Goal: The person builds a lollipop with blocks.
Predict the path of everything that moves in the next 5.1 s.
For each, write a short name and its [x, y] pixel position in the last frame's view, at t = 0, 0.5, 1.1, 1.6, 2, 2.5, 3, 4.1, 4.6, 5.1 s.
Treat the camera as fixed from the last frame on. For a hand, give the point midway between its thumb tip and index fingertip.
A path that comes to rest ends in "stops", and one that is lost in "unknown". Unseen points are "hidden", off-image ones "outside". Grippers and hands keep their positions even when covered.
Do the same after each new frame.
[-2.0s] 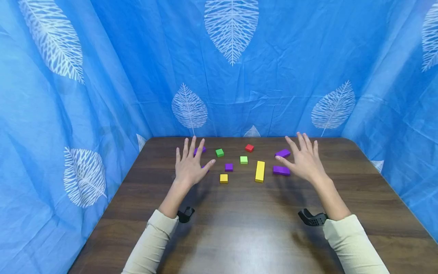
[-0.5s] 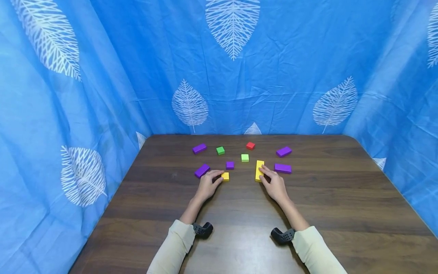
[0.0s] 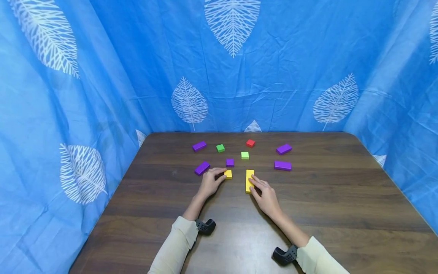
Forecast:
long yellow block: [250, 181] [242, 191] [242, 193] stops
small yellow square block: [228, 174] [238, 175] [241, 176] stops
purple rectangular block: [202, 168] [202, 168] [202, 168] [202, 168] [202, 168] [202, 168] [203, 168] [235, 170] [237, 172] [240, 172]
left hand: [227, 173] [238, 173] [241, 175] [241, 176] [241, 175] [229, 171] [200, 167] [233, 170] [234, 173] [236, 173]
right hand: [251, 184] [243, 196] [243, 197] [242, 197] [245, 188] [243, 187] [243, 187] [242, 190] stops

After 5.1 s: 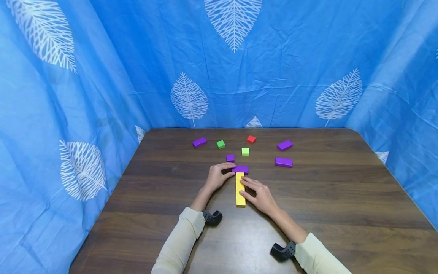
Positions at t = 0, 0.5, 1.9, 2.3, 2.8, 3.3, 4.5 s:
small purple square block: [230, 158] [230, 158] [236, 159] [241, 161] stops
left hand: [237, 170] [237, 170] [236, 157] [240, 159] [245, 161] [244, 161] [222, 140]

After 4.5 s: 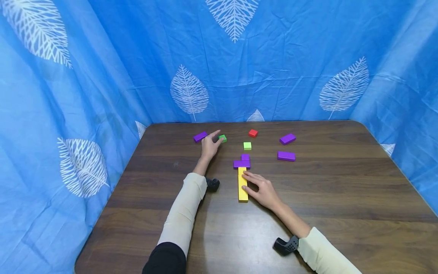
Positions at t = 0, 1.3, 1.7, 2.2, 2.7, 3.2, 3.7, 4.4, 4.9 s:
green square block: [222, 139] [234, 154] [235, 155] stops
purple rectangular block: [201, 137] [201, 137] [201, 137] [201, 137] [201, 137] [201, 137] [201, 137] [201, 137] [214, 146]
left hand: [223, 134] [235, 152] [236, 153] [238, 155] [238, 156] [233, 149] [200, 130] [201, 137] [213, 146]

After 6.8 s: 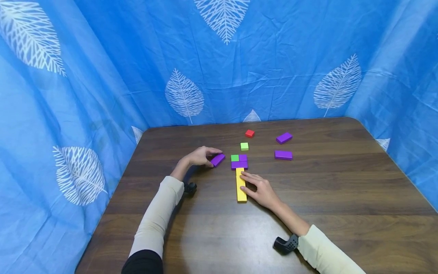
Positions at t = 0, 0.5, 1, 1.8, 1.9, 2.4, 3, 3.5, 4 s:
purple rectangular block: [218, 160] [220, 157] [224, 156] stops
left hand: [219, 159] [222, 156] [226, 155] stops

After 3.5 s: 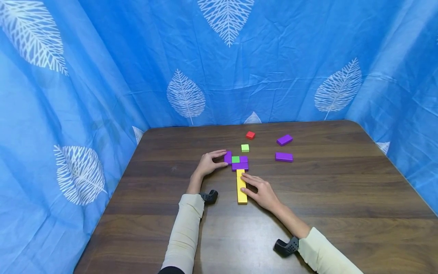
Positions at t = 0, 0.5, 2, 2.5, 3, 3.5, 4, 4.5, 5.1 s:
light green square block: [245, 148] [245, 148] [245, 148] [245, 148] [240, 150] [237, 152] stops
right hand: [243, 184] [243, 184] [248, 144] [248, 147] [243, 149] [240, 152] [238, 152] [238, 152] [253, 134]

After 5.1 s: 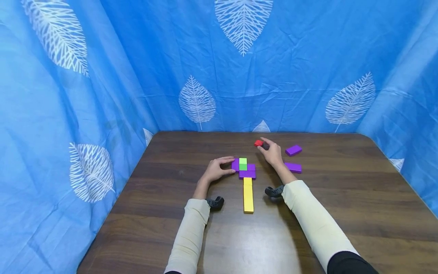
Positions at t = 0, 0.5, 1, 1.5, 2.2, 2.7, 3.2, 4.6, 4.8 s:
red square block: [259, 143] [259, 144] [258, 146] [252, 157] [250, 161] stops
right hand: [261, 143] [261, 143] [261, 146] [255, 156] [253, 161] [253, 161] [255, 160] [296, 167] [293, 167]

